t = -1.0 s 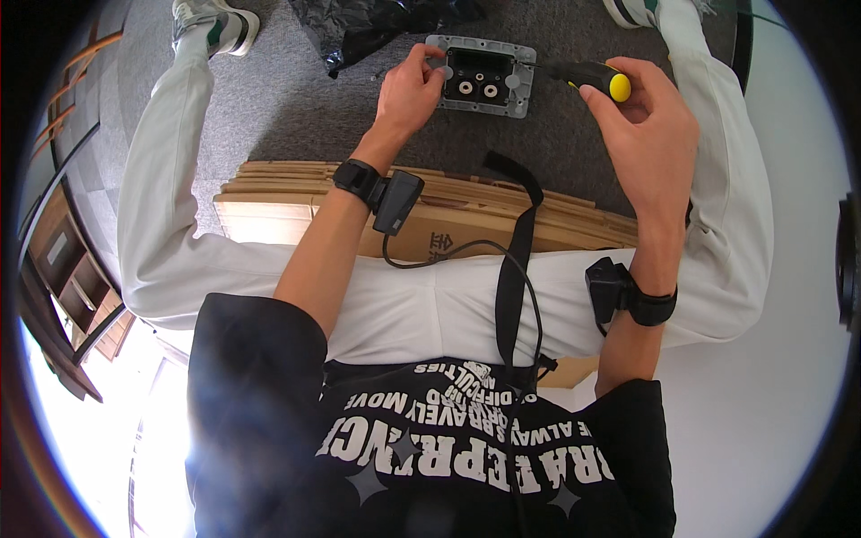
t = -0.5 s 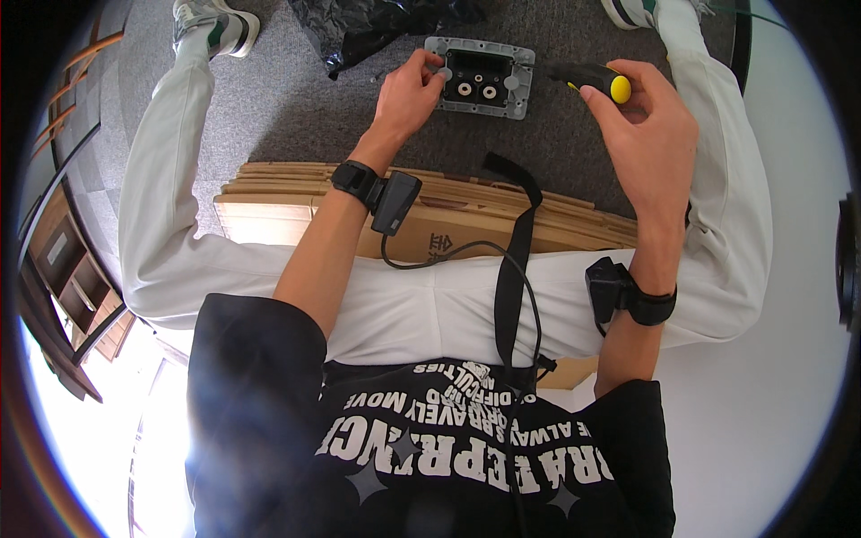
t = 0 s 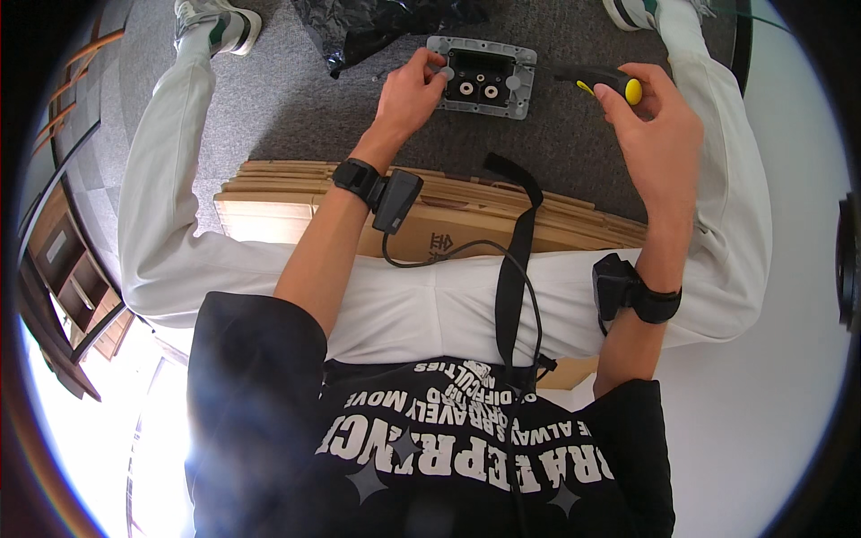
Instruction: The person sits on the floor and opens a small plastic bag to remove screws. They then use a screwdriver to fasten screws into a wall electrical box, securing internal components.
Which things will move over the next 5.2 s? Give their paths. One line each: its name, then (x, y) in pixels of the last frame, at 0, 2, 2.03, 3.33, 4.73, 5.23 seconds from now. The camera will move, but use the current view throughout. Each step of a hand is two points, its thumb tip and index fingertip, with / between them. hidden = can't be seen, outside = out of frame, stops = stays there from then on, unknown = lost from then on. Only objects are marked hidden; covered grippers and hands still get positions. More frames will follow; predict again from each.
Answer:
black and yellow screwdriver: (603, 82) (571, 79) (571, 79) (571, 81) (565, 72) (554, 70)
left hand: (445, 74)/(439, 63) (499, 106)/(492, 47) (499, 106)/(492, 48) (490, 105)/(492, 46) (496, 112)/(495, 55) (494, 109)/(495, 52)
right hand: (601, 88)/(621, 75) (557, 87)/(590, 106) (557, 88)/(591, 106) (562, 84)/(583, 103) (552, 77)/(601, 90) (572, 90)/(574, 80)

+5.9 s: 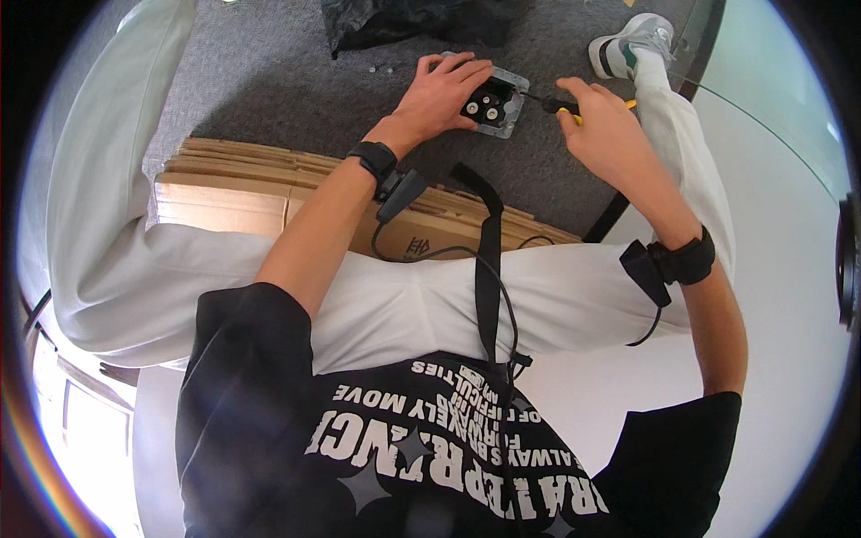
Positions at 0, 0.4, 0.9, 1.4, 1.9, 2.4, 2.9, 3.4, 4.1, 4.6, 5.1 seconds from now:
black and yellow screwdriver: (557, 106) (560, 109) (571, 113) (599, 122) (563, 102) (597, 114) (598, 120) (605, 112) (600, 110) stops
right hand: (564, 111)/(565, 92) (569, 113)/(589, 106) (560, 113)/(577, 85) (592, 104)/(619, 88) (572, 105)/(572, 102) (613, 98)/(615, 94) (593, 119)/(603, 108) (602, 107)/(615, 93) (602, 104)/(621, 82) (595, 105)/(617, 79) (594, 111)/(610, 85)

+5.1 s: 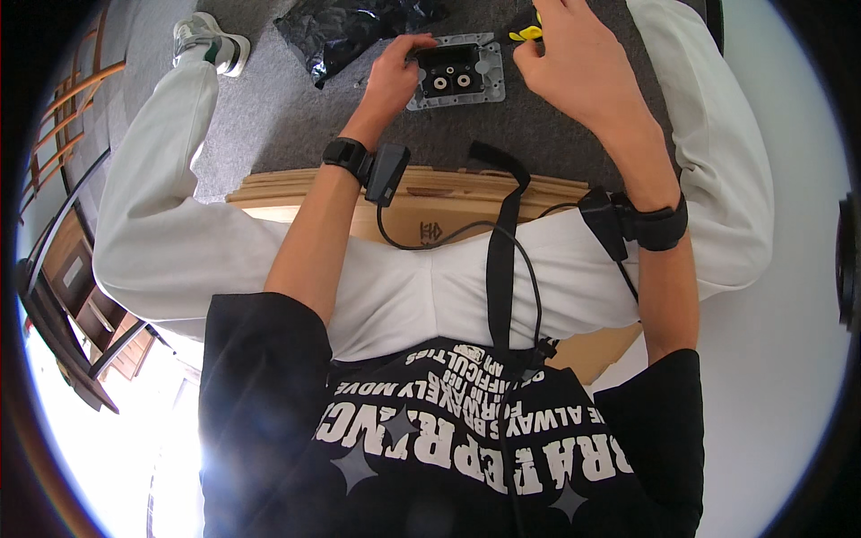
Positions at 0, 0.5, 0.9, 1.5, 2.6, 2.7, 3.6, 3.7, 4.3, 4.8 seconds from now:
black and yellow screwdriver: (526, 27) (518, 28) (527, 31) (528, 27) (521, 30) (521, 30) (515, 24) (515, 25) (500, 34) (497, 21)
left hand: (412, 62)/(433, 42) (411, 62)/(432, 42) (411, 63)/(433, 42) (411, 63)/(433, 42) (412, 63)/(432, 43) (414, 61)/(432, 42) (518, 31)/(514, 6) (517, 39)/(510, 7) (499, 34)/(490, 1) (505, 26)/(482, 6)
right hand: (521, 27)/outside (508, 19)/outside (529, 17)/outside (526, 14)/(547, 7) (523, 5)/(532, 5) (519, 10)/outside outside outside outside outside

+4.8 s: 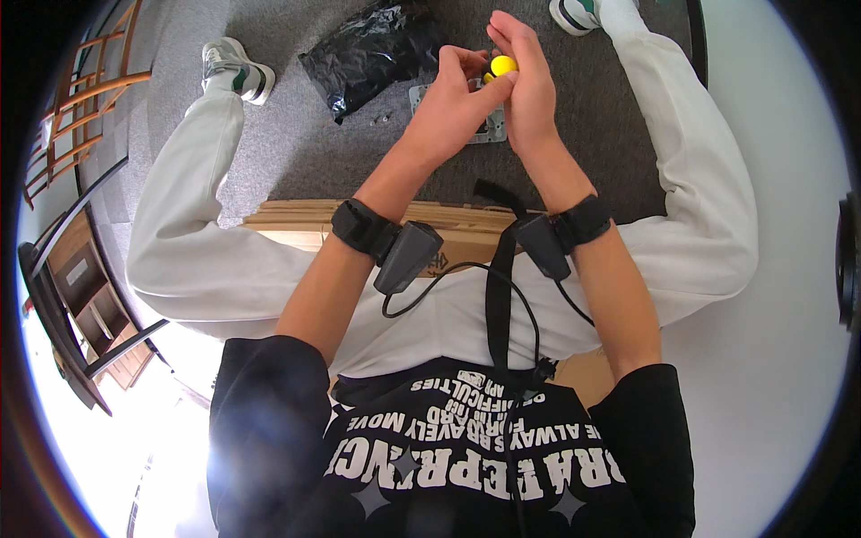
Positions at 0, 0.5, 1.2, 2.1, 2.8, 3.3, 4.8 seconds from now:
black and yellow screwdriver: (498, 70) (497, 80) (478, 54) (493, 77) (502, 71) (507, 59) (515, 71)
left hand: (504, 74)/(485, 55) (479, 54)/(481, 63) (497, 54)/(496, 45) (490, 113)/(496, 50) (487, 90)/(487, 65) (492, 89)/(490, 51) (493, 93)/(502, 58)
right hand: (520, 38)/(496, 13) (525, 17)/(503, 7) (530, 20)/(510, 11) (507, 31)/(485, 15) (526, 1)/(498, 9) (496, 60)/(518, 55) (491, 72)/(527, 71)

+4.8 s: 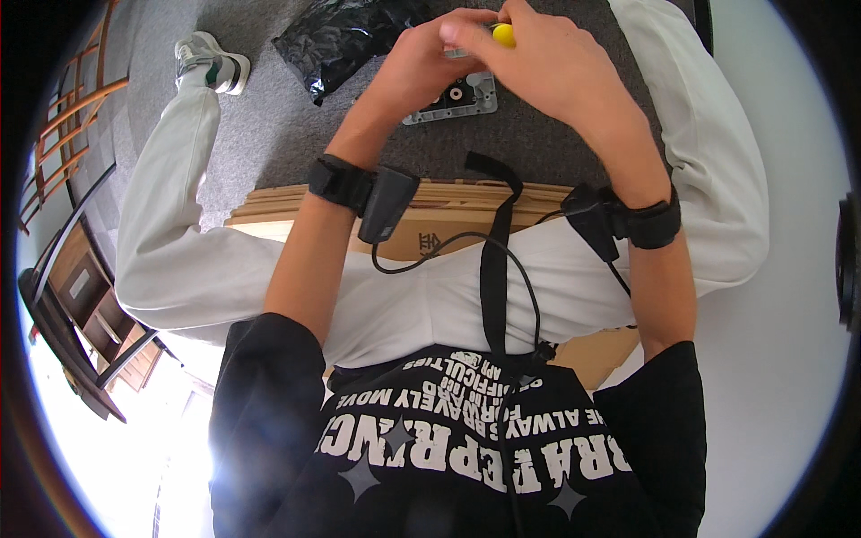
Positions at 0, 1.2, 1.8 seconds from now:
black and yellow screwdriver: (502, 36) (574, 41) (578, 44)
left hand: (480, 61)/(487, 23) (461, 63)/(469, 59) (412, 48)/(397, 43)
right hand: (473, 39)/(516, 36) (578, 52)/(571, 29) (575, 52)/(572, 30)

